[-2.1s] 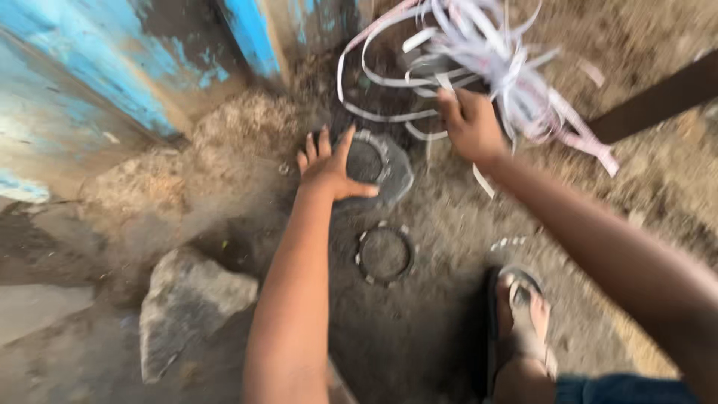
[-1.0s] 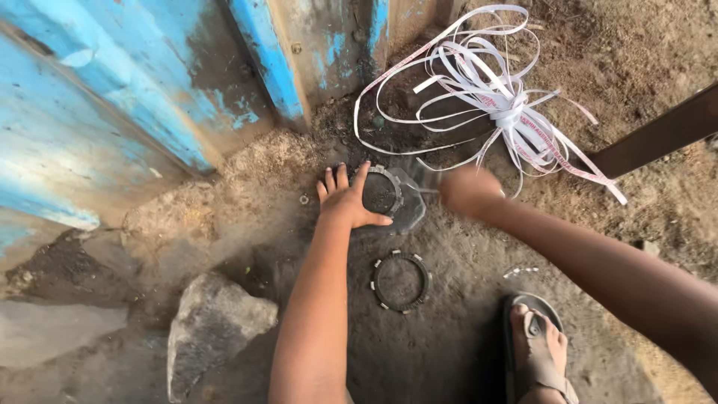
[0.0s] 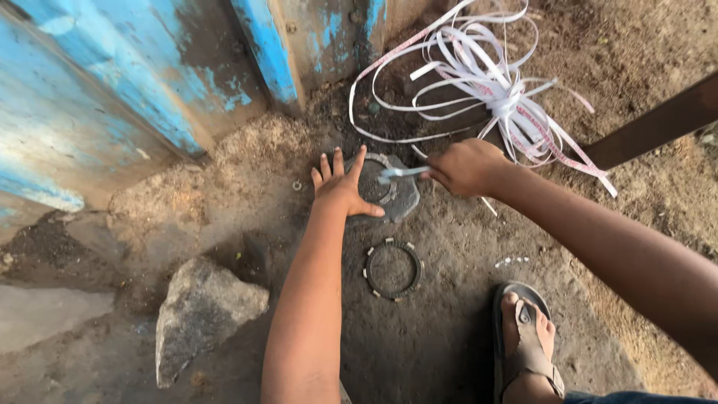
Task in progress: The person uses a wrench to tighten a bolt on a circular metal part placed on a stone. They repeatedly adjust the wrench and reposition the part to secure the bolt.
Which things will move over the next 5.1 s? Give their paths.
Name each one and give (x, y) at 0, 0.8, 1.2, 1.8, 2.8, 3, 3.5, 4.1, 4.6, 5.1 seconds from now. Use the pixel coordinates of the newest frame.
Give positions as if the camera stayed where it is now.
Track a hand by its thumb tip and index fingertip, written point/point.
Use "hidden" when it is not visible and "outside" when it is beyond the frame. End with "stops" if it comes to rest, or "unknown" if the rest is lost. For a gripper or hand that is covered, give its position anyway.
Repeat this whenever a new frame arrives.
silver open-end wrench: (415, 172) (443, 119) (440, 135) (412, 179) (421, 160) (416, 188) (414, 190) (414, 167) (412, 180) (421, 169)
right hand: (427, 176)/(449, 178) (430, 162)/(439, 168) (436, 148)/(441, 164) (418, 177)/(429, 180) (420, 175)/(432, 183) (417, 192)/(434, 199) (411, 181)/(425, 184) (418, 161)/(425, 164) (410, 184)/(418, 191) (423, 186)/(440, 191)

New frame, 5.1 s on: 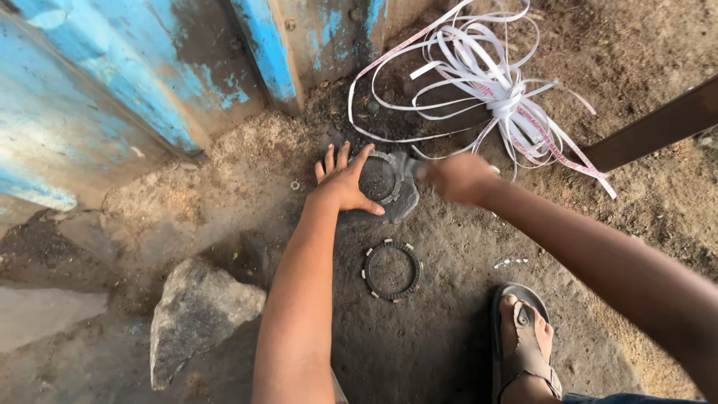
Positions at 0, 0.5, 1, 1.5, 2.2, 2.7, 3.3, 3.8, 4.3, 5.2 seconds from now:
silver open-end wrench: (420, 169) (410, 155) (407, 194) (418, 161) (422, 152) (408, 180) (417, 170) (420, 192) (456, 156) (433, 185)
left hand: (378, 217)/(369, 145) (375, 218)/(366, 145) (373, 225)/(365, 151) (373, 223)/(366, 151) (379, 225)/(371, 150) (379, 222)/(370, 149) (378, 225)/(370, 151) (376, 227)/(366, 153) (384, 213)/(344, 144) (383, 218)/(354, 154)
right hand: (422, 186)/(438, 192) (413, 169)/(427, 174) (412, 198)/(430, 201) (415, 175)/(428, 187) (416, 170)/(430, 175) (412, 181)/(431, 193) (414, 184)/(427, 190) (416, 196)/(443, 203) (457, 167)/(461, 181) (433, 193)/(445, 203)

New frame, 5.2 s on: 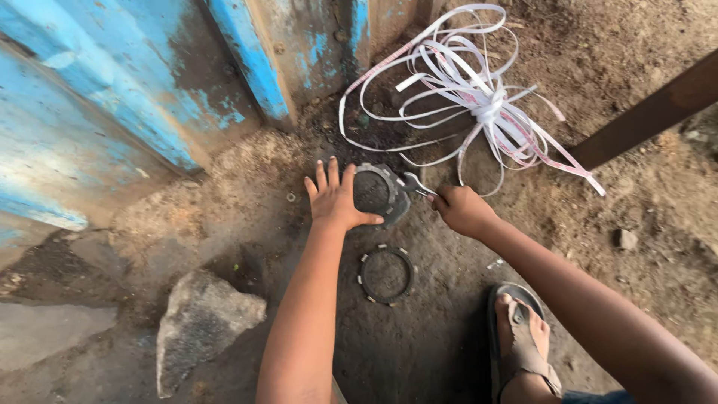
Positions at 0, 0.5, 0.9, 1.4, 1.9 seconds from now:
silver open-end wrench: (425, 191) (418, 204) (412, 185) (446, 153) (412, 206)
right hand: (426, 198)/(438, 207) (430, 208)/(437, 217) (422, 195)/(428, 199) (430, 176)/(435, 187) (413, 203)/(422, 210)

